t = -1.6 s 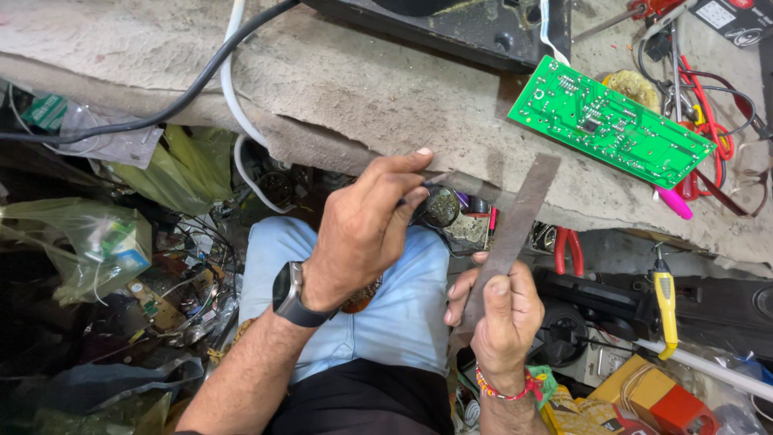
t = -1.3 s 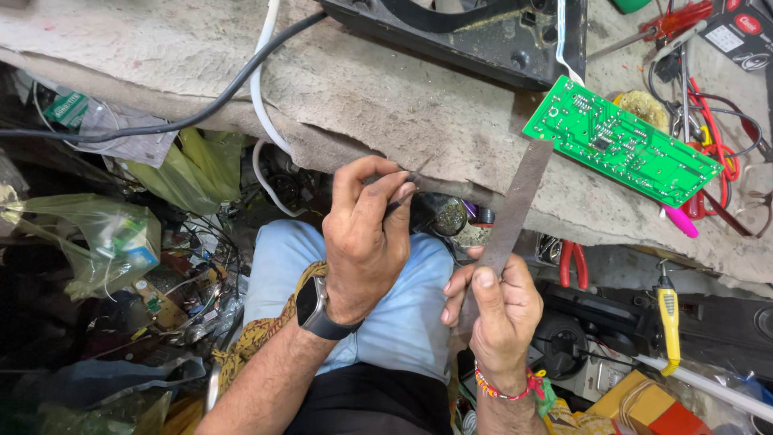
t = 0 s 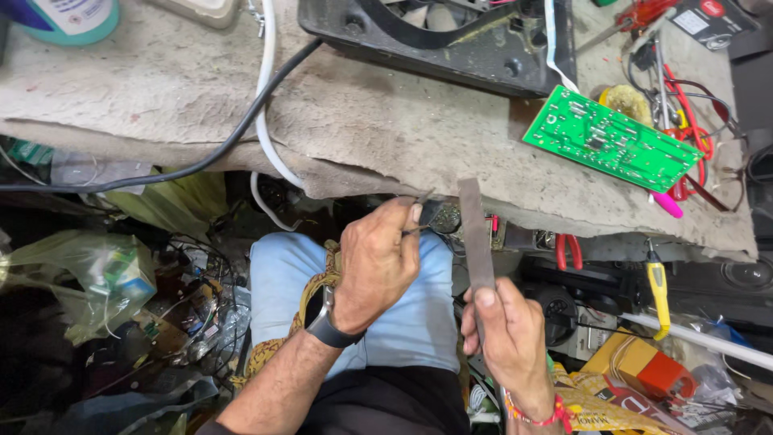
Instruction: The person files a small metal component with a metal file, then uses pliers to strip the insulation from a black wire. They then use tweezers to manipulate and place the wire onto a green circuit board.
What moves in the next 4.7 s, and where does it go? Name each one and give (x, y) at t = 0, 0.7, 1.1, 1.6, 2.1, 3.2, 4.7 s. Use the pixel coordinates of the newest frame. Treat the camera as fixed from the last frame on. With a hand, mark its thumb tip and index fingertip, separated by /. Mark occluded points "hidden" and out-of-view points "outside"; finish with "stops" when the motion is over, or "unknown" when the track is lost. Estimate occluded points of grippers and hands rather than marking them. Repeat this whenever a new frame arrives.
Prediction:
flat metal file: (481, 268) (440, 223) (446, 241) (442, 204) (447, 190) (455, 261) (518, 299)
black metal tweezers: (413, 220) (410, 230) (412, 230) (411, 233) (405, 225) (414, 225) (414, 343)
left hand: (413, 221)/(416, 208) (401, 234)/(409, 217) (402, 231)/(408, 216) (401, 232)/(403, 225) (397, 225)/(400, 214) (401, 228)/(401, 219) (440, 354)/(430, 306)
right hand: (483, 285)/(466, 299) (440, 239)/(433, 264) (446, 252)/(434, 274) (447, 221)/(432, 246) (454, 208)/(436, 231) (454, 268)/(442, 288) (460, 331)/(485, 308)

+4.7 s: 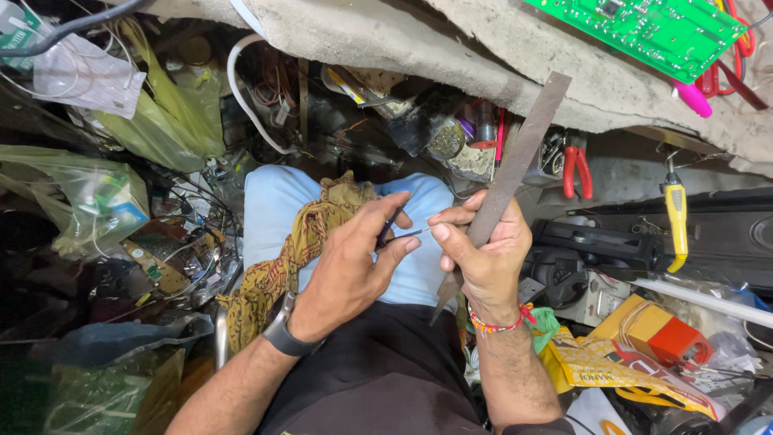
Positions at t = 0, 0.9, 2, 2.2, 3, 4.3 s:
flat metal file: (505, 187) (463, 212) (459, 220) (460, 220) (449, 219) (465, 222)
black metal tweezers: (389, 233) (390, 244) (407, 242) (409, 243) (374, 247) (371, 254)
left hand: (417, 246)/(407, 194) (402, 248)/(408, 233) (390, 256)/(401, 232) (388, 260)/(400, 234) (393, 257)/(390, 227) (398, 266)/(391, 235)
right hand: (441, 227)/(469, 202) (417, 248)/(437, 222) (419, 250)/(435, 228) (420, 250)/(436, 228) (422, 232)/(431, 210) (419, 242)/(440, 226)

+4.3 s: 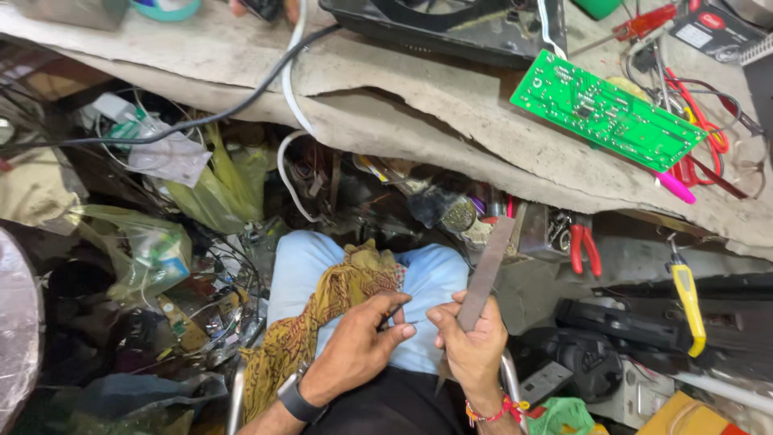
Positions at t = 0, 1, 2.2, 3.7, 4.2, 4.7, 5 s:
flat metal file: (478, 294) (469, 297) (501, 262) (402, 176) (412, 196) (406, 184) (405, 177)
black metal tweezers: (390, 317) hidden (451, 107) (413, 244) (458, 248) (446, 199) (436, 190)
left hand: (414, 330)/(409, 300) (265, 98)/(226, 5) (456, 131)/(444, 100) (400, 270)/(392, 234) (371, 268)/(372, 228) (366, 227)/(380, 234) (368, 223)/(379, 235)
right hand: (435, 310)/(455, 295) (455, 308)/(448, 301) (488, 278)/(476, 268) (401, 247)/(397, 216) (430, 251)/(450, 210) (434, 209)/(450, 183) (435, 206)/(432, 159)

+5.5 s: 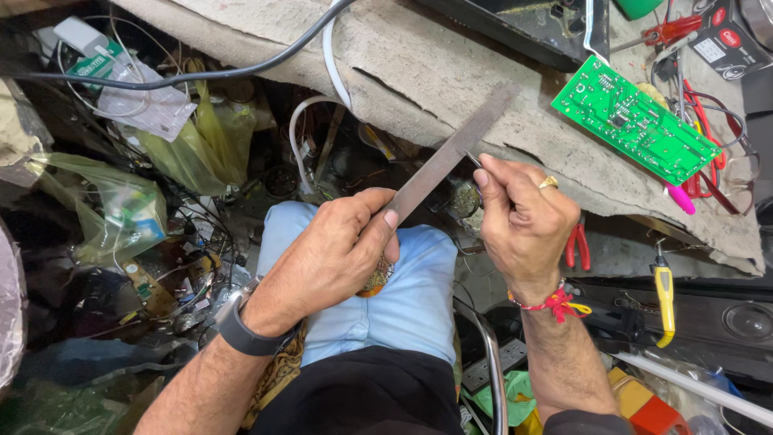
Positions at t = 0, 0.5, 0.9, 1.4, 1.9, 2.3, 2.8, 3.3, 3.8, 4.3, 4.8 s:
black metal tweezers: (481, 168) (488, 156) (475, 164) (471, 165) (489, 148) (419, 202) (429, 200) (471, 171) (452, 170) (406, 192) (461, 152)
left hand: (395, 213)/(406, 215) (395, 214)/(407, 207) (393, 209)/(405, 215) (391, 210)/(405, 215) (391, 211)/(399, 220) (383, 206)/(395, 199) (380, 207)/(390, 202) (376, 213)/(384, 200) (379, 213)/(394, 205) (361, 202)/(377, 186) (357, 208)/(371, 194)
right hand: (480, 170)/(487, 156) (494, 159)/(495, 157) (482, 172)/(482, 161) (484, 178)/(485, 164) (498, 150)/(497, 142) (451, 218)/(433, 200) (457, 204)/(448, 204) (488, 168)/(473, 160) (481, 180)/(457, 162) (443, 214)/(425, 192) (485, 163)/(474, 147)

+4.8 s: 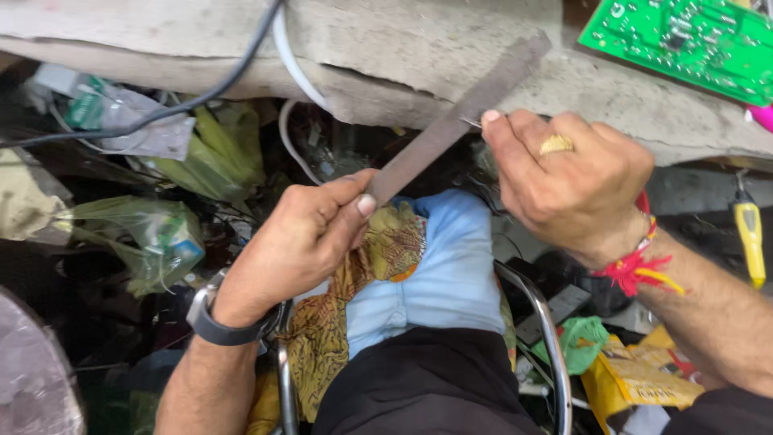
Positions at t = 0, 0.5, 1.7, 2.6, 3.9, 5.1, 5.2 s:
black metal tweezers: (475, 123) hidden (542, 144) (482, 135) (434, 153) (494, 115) (498, 112)
left hand: (367, 206)/(380, 184) (381, 201)/(396, 187) (386, 198)/(398, 171) (381, 193)/(393, 169) (377, 179)/(385, 162) (360, 183)/(368, 161) (370, 178)/(380, 157)
right hand: (506, 131)/(489, 114) (491, 146)/(498, 156) (547, 154)/(542, 126) (477, 142)/(495, 121) (469, 161)/(462, 164) (536, 113)/(544, 115) (518, 122)/(534, 122)

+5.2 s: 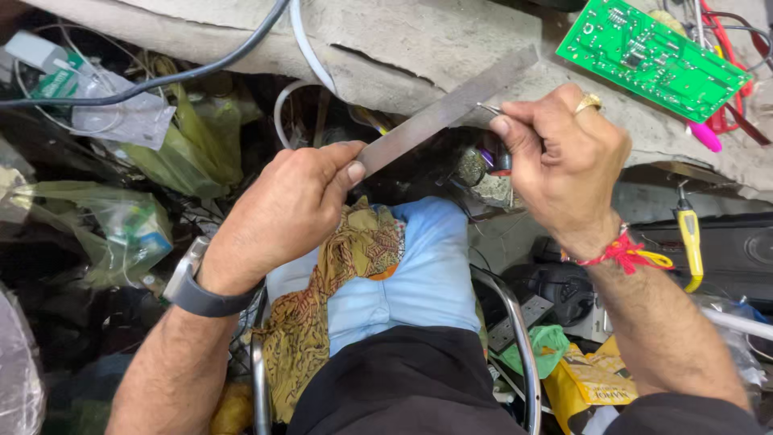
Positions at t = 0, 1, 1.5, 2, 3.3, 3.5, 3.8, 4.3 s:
flat metal file: (428, 123) (438, 126) (434, 132) (435, 131) (431, 141) (430, 138) (438, 142) (439, 140)
black metal tweezers: (492, 110) (466, 119) (499, 140) (530, 122) (515, 143) (513, 142) (569, 136) (505, 165)
left hand: (366, 163)/(377, 144) (373, 175)/(381, 152) (376, 179)/(382, 157) (371, 189)/(377, 166) (372, 199)/(378, 172) (371, 195)/(379, 164) (371, 203)/(380, 171) (374, 195)/(383, 167)
right hand: (510, 121)/(525, 121) (482, 145)/(483, 112) (483, 134)/(488, 125) (506, 113)/(508, 112) (467, 158)/(468, 157) (476, 150)/(482, 152) (536, 116)/(537, 115) (481, 166)/(511, 132)

